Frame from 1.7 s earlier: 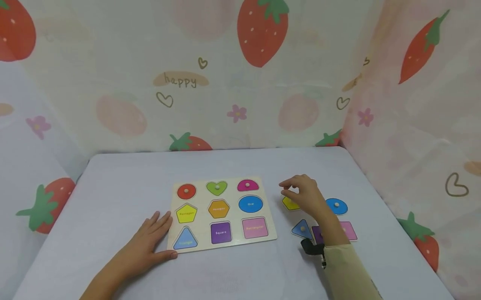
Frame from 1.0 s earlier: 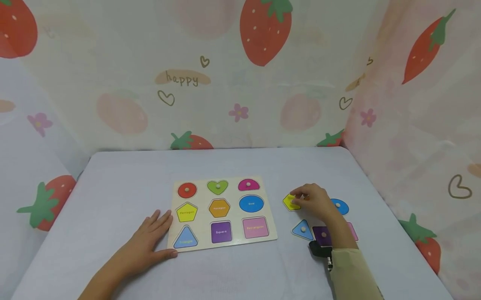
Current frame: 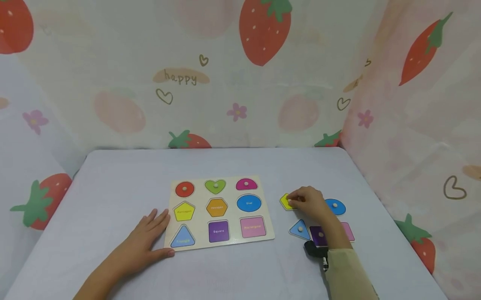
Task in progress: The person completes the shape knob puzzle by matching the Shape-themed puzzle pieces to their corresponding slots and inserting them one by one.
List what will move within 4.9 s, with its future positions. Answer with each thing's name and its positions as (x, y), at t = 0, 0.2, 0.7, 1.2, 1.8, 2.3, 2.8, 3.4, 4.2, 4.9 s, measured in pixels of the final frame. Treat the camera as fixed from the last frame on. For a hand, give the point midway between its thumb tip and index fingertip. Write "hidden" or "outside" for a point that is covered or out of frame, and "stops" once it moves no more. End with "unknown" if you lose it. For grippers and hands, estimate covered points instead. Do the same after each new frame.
yellow pentagon puzzle piece: (289, 202) (288, 198) (280, 190) (260, 185) (229, 188) (204, 193) (193, 200) (185, 208) (183, 212) (183, 211)
right hand: (282, 197) (282, 193) (273, 186) (256, 182) (226, 184) (202, 191) (191, 196) (186, 201) (182, 204) (181, 206)

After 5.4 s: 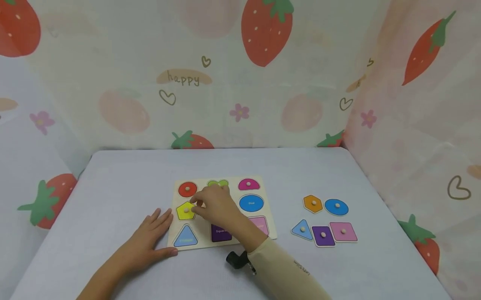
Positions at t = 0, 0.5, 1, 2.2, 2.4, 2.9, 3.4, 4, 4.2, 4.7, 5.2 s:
orange hexagon puzzle piece: (313, 203) (313, 203) (313, 203) (313, 203) (312, 203) (312, 203) (312, 203) (306, 193) (297, 187) (278, 181) (250, 183)
right hand: (192, 202) (226, 194) (262, 190) (300, 193) (303, 195) (304, 199) (305, 198) (299, 190) (291, 185) (271, 179) (247, 179)

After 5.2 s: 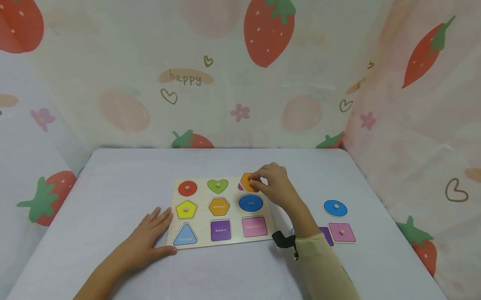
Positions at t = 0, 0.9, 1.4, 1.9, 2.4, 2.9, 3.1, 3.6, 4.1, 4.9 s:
orange hexagon puzzle piece: (250, 182) (222, 194) (218, 204) stops
right hand: (247, 179) (220, 191) (216, 199) (216, 201) (216, 202) (216, 201) (215, 201) (222, 190) (247, 183) (307, 180)

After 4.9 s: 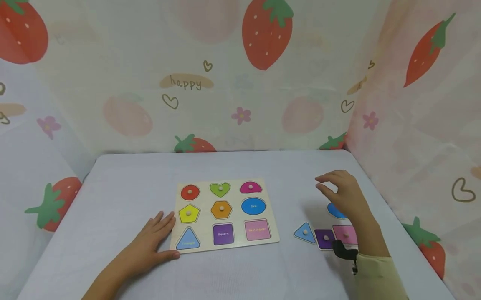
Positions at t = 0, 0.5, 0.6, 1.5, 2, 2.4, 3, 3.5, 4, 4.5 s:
blue oval puzzle piece: (337, 211) (337, 211) (337, 211) (339, 209) (339, 210) (338, 206) (332, 198) (321, 190) (301, 183) (284, 184)
right hand: (309, 181) (324, 189) (324, 192) (328, 202) (328, 204) (329, 201) (324, 193) (312, 185) (294, 180) (279, 180)

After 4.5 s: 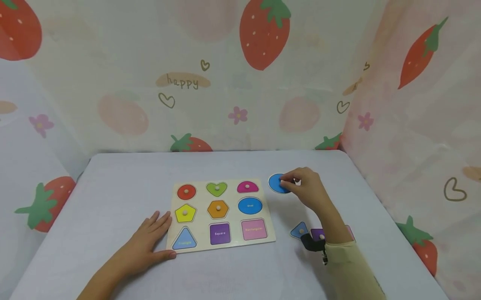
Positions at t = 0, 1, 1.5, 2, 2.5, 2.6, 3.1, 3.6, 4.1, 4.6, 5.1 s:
blue oval puzzle piece: (280, 183) (255, 195) (251, 201) (250, 204) stops
right hand: (275, 179) (251, 190) (247, 196) (246, 198) (245, 200) (245, 200) (245, 200) (248, 204) (264, 205) (281, 210) (291, 220)

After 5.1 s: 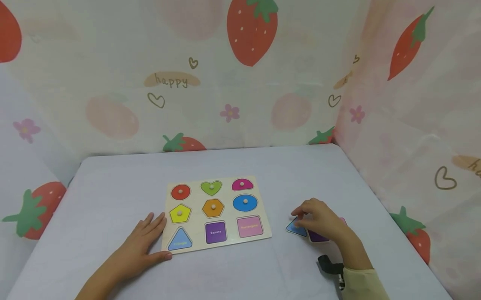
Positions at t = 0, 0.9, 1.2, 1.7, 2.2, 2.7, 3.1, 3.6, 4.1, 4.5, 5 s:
light blue triangle puzzle piece: (296, 227) (296, 227) (293, 222) (280, 211) (251, 201) (218, 204) (196, 213) (177, 224) (176, 231) (175, 237) (176, 241)
right hand: (287, 216) (288, 221) (287, 217) (275, 207) (249, 199) (219, 201) (197, 209) (182, 219) (179, 225) (177, 231) (177, 234)

